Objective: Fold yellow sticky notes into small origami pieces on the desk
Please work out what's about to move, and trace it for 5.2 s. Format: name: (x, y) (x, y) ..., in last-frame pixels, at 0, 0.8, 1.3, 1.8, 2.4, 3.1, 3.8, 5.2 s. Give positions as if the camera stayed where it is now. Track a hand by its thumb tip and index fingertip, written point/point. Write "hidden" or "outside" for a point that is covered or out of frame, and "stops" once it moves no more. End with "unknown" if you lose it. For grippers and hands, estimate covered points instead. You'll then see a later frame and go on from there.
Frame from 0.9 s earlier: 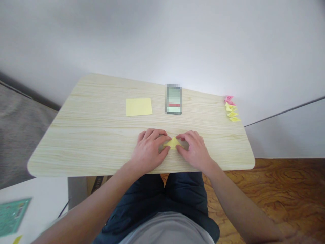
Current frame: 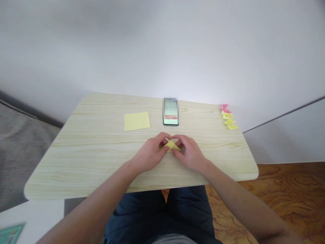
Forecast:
folded yellow sticky note: (172, 145) (170, 131) (170, 136) (169, 136) (167, 134) (170, 133) stops
left hand: (169, 146)/(172, 140) (165, 136)/(170, 131) (168, 135)/(167, 135) (166, 134)/(166, 133) (161, 131)/(162, 130) (163, 137)/(167, 134) (168, 136)/(168, 136) (167, 135)/(167, 136)
right hand: (174, 150)/(172, 139) (174, 131)/(173, 130) stops

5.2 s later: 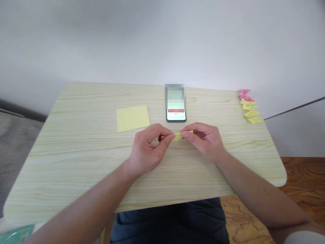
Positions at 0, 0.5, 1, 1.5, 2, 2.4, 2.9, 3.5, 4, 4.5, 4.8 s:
folded yellow sticky note: (178, 136) (177, 134) (178, 138) (177, 138) (176, 131) (174, 131) (175, 130) (162, 120) (163, 122) (167, 120) (168, 121)
left hand: (173, 138)/(173, 139) (169, 133)/(167, 137) (173, 136)/(171, 141) (172, 136)/(168, 143) (176, 140)/(173, 137) (174, 139)/(171, 145) (174, 137)/(170, 142) (165, 125)/(164, 130) (165, 127)/(164, 133) (168, 125)/(166, 131) (168, 127)/(170, 130)
right hand: (183, 136)/(181, 133) (188, 131)/(186, 132) (183, 137)/(182, 138) (181, 137)/(181, 138) (185, 132)/(183, 133) (184, 135)/(182, 134) (184, 132)/(183, 129) (175, 124)/(171, 122) (177, 126)/(172, 124) (179, 124)/(175, 122) (179, 125)/(176, 125)

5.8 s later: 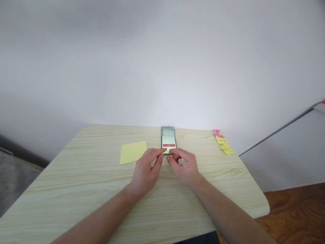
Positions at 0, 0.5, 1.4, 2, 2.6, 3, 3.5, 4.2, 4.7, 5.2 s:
folded yellow sticky note: (167, 152) (167, 151) (166, 152) (165, 152) (166, 160) (166, 162) (166, 160) (165, 161) (168, 152) (167, 152)
left hand: (163, 157)/(168, 150) (162, 156)/(166, 146) (161, 156)/(164, 149) (161, 153)/(162, 152) (162, 155)/(163, 158) (163, 157)/(164, 159) (163, 157)/(164, 158) (162, 155)/(164, 158) (167, 158)/(164, 153) (162, 152)/(164, 155)
right hand: (170, 158)/(168, 155) (167, 161)/(164, 157) (163, 169)/(162, 162) (170, 156)/(169, 155) (169, 158)/(170, 156) (171, 158)/(169, 157) (172, 156)/(170, 158) (170, 157)/(169, 158) (175, 148)/(173, 149) (169, 155)/(169, 153)

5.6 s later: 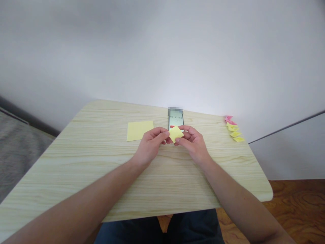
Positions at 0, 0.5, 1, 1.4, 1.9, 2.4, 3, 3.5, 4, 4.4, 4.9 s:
folded yellow sticky note: (176, 134) (176, 134) (176, 137) (176, 136) (176, 139) (175, 144) (175, 147) (174, 144) (176, 143) (174, 140) (174, 140)
left hand: (170, 133)/(171, 138) (171, 133)/(170, 138) (172, 134)/(172, 139) (173, 139)/(173, 130) (173, 137)/(173, 138) (173, 140)/(173, 143) (174, 140)/(173, 145) (174, 139)/(174, 142) (174, 140)/(173, 143) (172, 135)/(172, 138) (171, 136)/(171, 139)
right hand: (176, 140)/(177, 129) (175, 142)/(177, 129) (175, 143)/(176, 129) (178, 140)/(178, 128) (181, 136)/(179, 136) (178, 138)/(179, 139) (177, 141)/(178, 139) (176, 142)/(179, 137) (177, 138)/(178, 139) (179, 135)/(179, 135) (178, 136)/(178, 136)

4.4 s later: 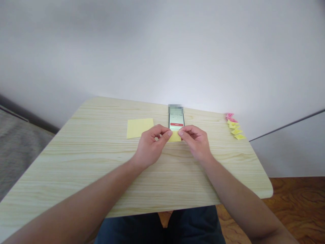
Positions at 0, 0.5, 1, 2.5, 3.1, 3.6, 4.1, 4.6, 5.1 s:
folded yellow sticky note: (175, 137) (174, 138) (174, 133) (175, 132) (172, 133) (175, 134) (175, 134) (174, 133) (173, 130)
left hand: (172, 132)/(172, 135) (171, 133)/(172, 136) (176, 135)/(176, 136) (173, 135)/(176, 134) (177, 138)/(175, 139) (175, 135)/(171, 139) (174, 132)/(169, 139) (173, 131)/(171, 138) (177, 136)/(173, 145)
right hand: (180, 132)/(180, 133) (179, 133)/(178, 134) (182, 132)/(180, 131) (182, 131)/(181, 129) (179, 134)/(178, 134) (180, 133)/(180, 135) (181, 132)/(179, 138) stops

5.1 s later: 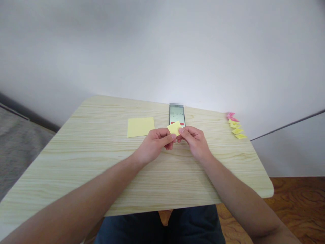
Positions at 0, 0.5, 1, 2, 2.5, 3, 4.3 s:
folded yellow sticky note: (174, 129) (174, 130) (177, 138) (174, 135) (178, 133) (178, 134) (175, 142)
left hand: (177, 135)/(174, 144) (176, 133)/(171, 142) (178, 137)/(171, 147) (171, 128)/(167, 138) (176, 136)/(170, 146) (176, 136)/(169, 145) (175, 134)/(172, 143)
right hand: (180, 130)/(179, 138) (179, 132)/(177, 137) (180, 132)/(180, 136) (176, 136)/(178, 145) (184, 127)/(180, 134) (182, 129)/(181, 136) (176, 140)/(178, 133)

